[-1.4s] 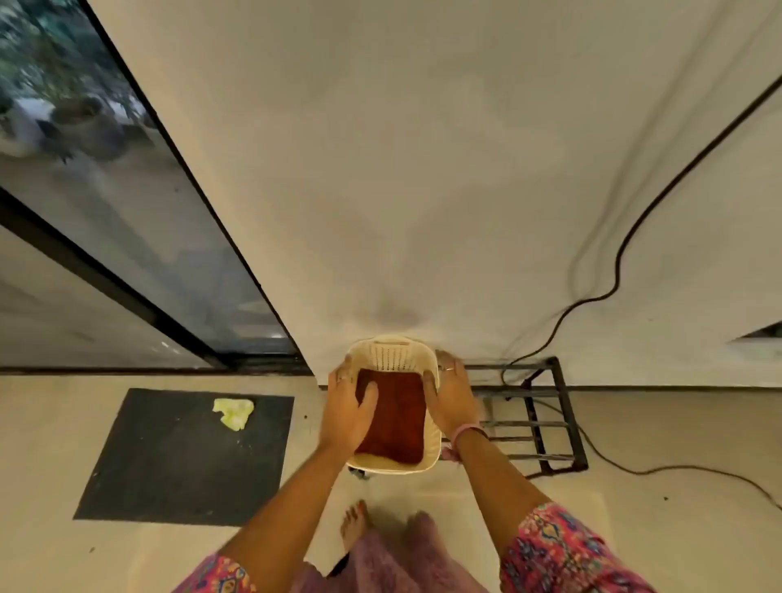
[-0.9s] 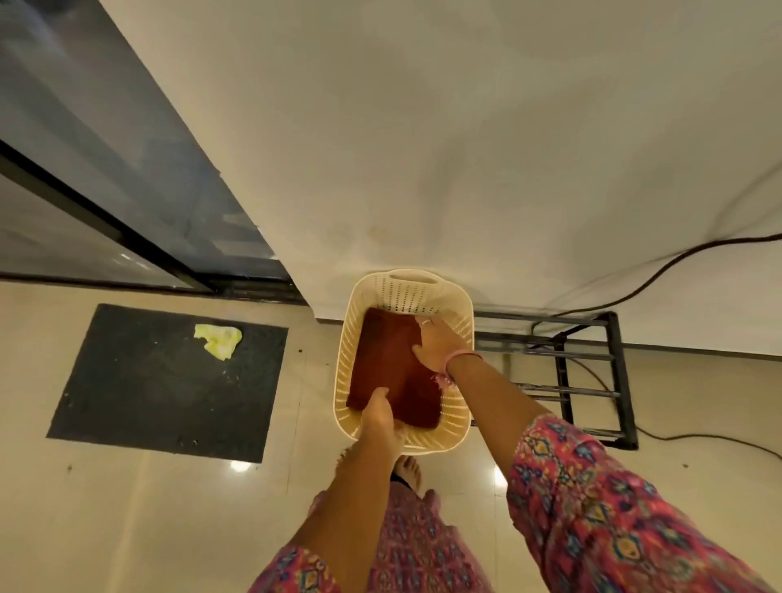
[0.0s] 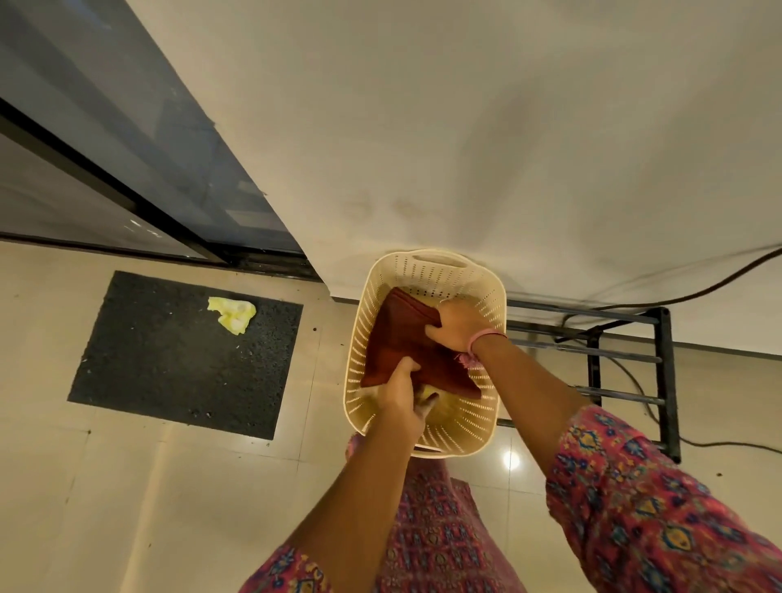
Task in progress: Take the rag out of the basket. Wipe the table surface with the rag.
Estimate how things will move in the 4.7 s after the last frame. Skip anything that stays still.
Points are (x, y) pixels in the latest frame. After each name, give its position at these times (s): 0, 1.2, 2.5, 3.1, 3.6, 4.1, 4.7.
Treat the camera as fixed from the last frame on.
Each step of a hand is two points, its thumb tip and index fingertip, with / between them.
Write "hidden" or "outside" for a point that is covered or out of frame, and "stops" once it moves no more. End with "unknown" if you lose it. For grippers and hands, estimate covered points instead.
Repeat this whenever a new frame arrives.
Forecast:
folded dark red rag: (415, 346) (639, 547) hidden hidden hidden hidden hidden
left hand: (425, 369)/(424, 366) outside unknown
right hand: (427, 324)/(436, 322) (712, 554)/(668, 450) unknown

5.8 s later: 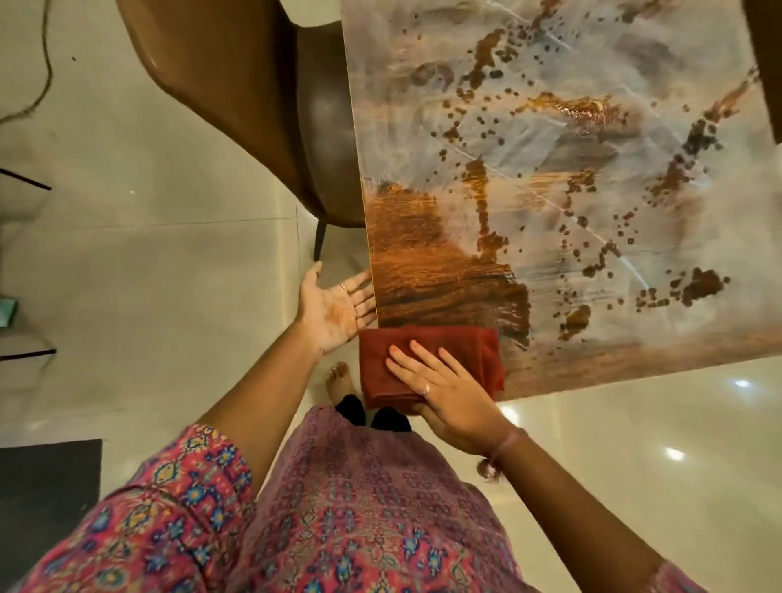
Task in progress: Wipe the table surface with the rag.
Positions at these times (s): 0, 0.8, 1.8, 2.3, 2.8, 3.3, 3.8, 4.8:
folded dark red rag: (431, 366) (536, 256) (516, 359) (537, 360) (551, 361) (566, 331) (609, 335) (644, 330)
left hand: (324, 261)/(378, 273) (368, 251)/(375, 254) (363, 254)/(375, 255) (364, 246)/(371, 251) (434, 256)/(424, 238) (539, 253)/(525, 237) (583, 291)/(568, 277) (593, 378)/(626, 401)
right hand: (417, 403)/(388, 358) (505, 263)/(510, 224) (491, 383)/(483, 337) (510, 383)/(509, 334) (528, 388)/(520, 341) (555, 363)/(528, 327) (597, 372)/(567, 335) (614, 347)/(613, 305)

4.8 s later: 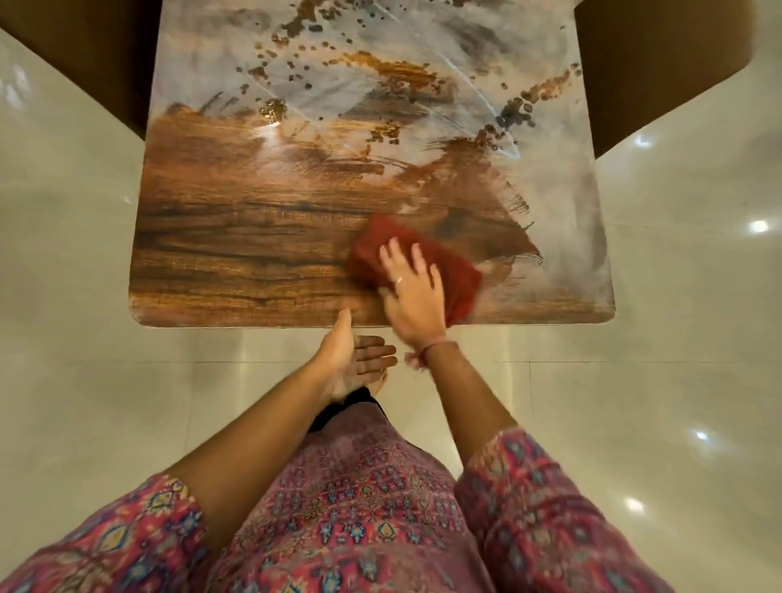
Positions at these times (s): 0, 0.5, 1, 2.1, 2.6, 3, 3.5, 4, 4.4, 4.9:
folded dark red rag: (415, 270) (491, 282) (550, 255) (580, 142) (600, 286) (575, 137) (590, 277) (521, 170) (528, 112) (550, 232)
left hand: (350, 308)/(389, 340) (331, 307)/(366, 320) (364, 307)/(386, 326) (493, 298)/(491, 314) (493, 295)/(495, 304) (489, 299)/(486, 312) (496, 296)/(494, 309) (484, 301)/(491, 313) (486, 301)/(492, 313) (486, 301)/(501, 308)
right hand: (385, 286)/(385, 242) (457, 290)/(477, 251) (515, 248)/(538, 222) (563, 160)/(556, 131) (599, 312)/(574, 287) (567, 159)/(560, 131) (585, 300)/(555, 278) (503, 196)/(490, 165) (514, 132)/(504, 104) (536, 242)/(521, 223)

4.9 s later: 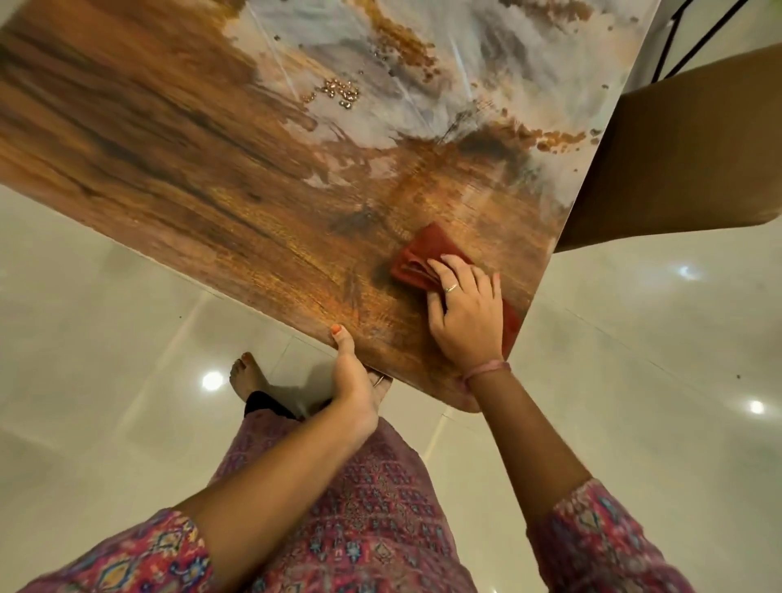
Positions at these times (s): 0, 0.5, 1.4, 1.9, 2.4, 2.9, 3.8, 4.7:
folded dark red rag: (456, 287) (480, 214) (509, 291) (565, 152) (435, 200) (265, 192) (340, 67) (173, 46)
left hand: (342, 323)/(371, 341) (340, 324)/(360, 342) (341, 325)/(353, 344) (341, 326)/(360, 338) (346, 324)/(376, 342) (124, 248)/(183, 261) outside outside
right hand: (433, 290)/(433, 262) (463, 234)/(459, 187) (487, 312)/(489, 275) (548, 153)/(555, 125) (424, 218)/(409, 179) (241, 230)/(222, 183) (314, 75)/(322, 40) (134, 75)/(144, 22)

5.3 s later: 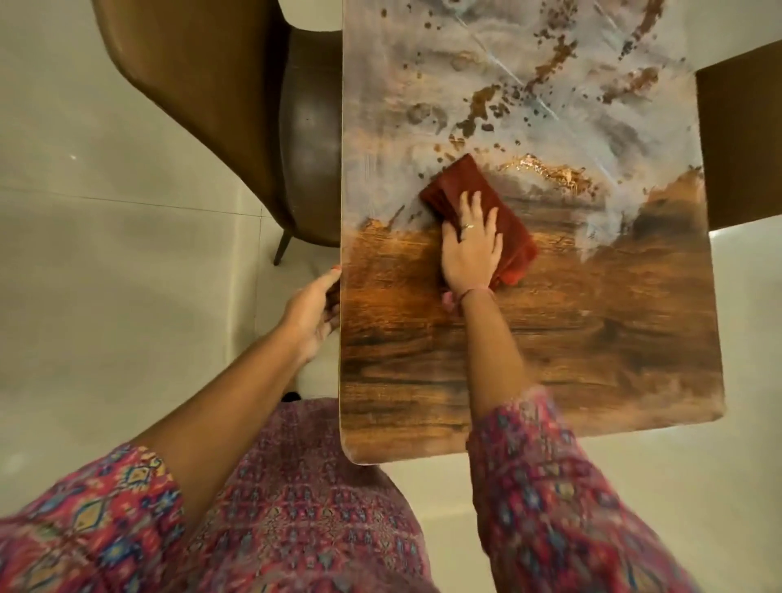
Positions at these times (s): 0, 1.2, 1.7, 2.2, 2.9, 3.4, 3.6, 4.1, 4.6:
folded dark red rag: (479, 220) (394, 85) (379, 248) (457, 113) (384, 9) (365, 165) (412, 85) (387, 128) (478, 38)
left hand: (342, 270)/(354, 278) (292, 114)/(319, 140) (323, 93)/(342, 116) (343, 101)/(353, 121) (324, 96)/(356, 121) (304, 72)/(321, 81) (304, 58)/(319, 59) (294, 15)/(306, 19) outside
right hand: (444, 226)/(463, 194) (360, 100)/(366, 64) (345, 266)/(349, 226) (424, 120)/(438, 90) (353, 15)/outside (323, 178)/(334, 137) (382, 95)/(389, 58) (351, 145)/(351, 103) (453, 41)/(463, 8)

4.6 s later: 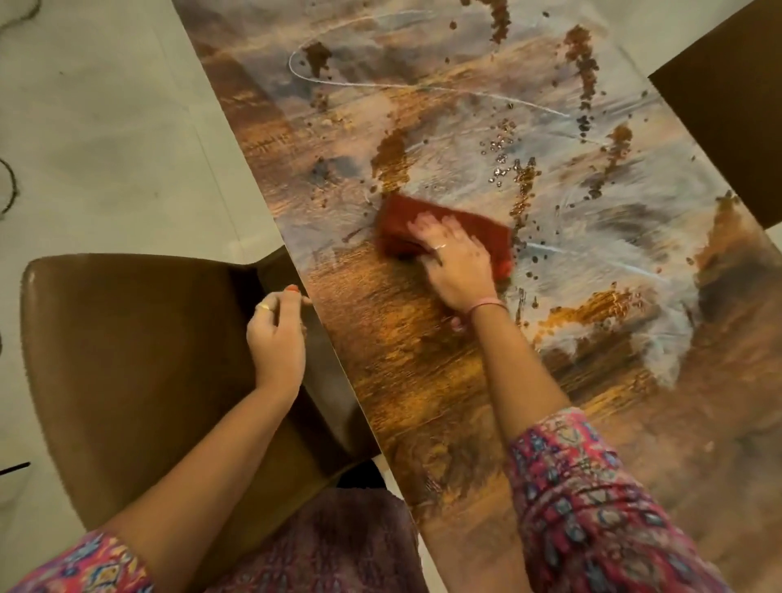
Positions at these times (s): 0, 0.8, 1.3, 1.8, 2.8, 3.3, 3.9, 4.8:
folded dark red rag: (445, 237) (573, 255) (668, 333) (673, 323) (612, 277) (665, 237) (542, 238) (723, 204)
left hand: (290, 288)/(311, 302) (482, 315)/(475, 340) (527, 337)/(522, 330) (522, 353)/(518, 332) (523, 350)/(521, 334) (552, 300)/(541, 290) stops
right hand: (422, 254)/(415, 217) (542, 257)/(555, 228) (632, 330)/(651, 302) (645, 325)/(654, 295) (574, 289)/(584, 260) (637, 235)/(644, 211) (531, 258)/(512, 230) (696, 201)/(705, 179)

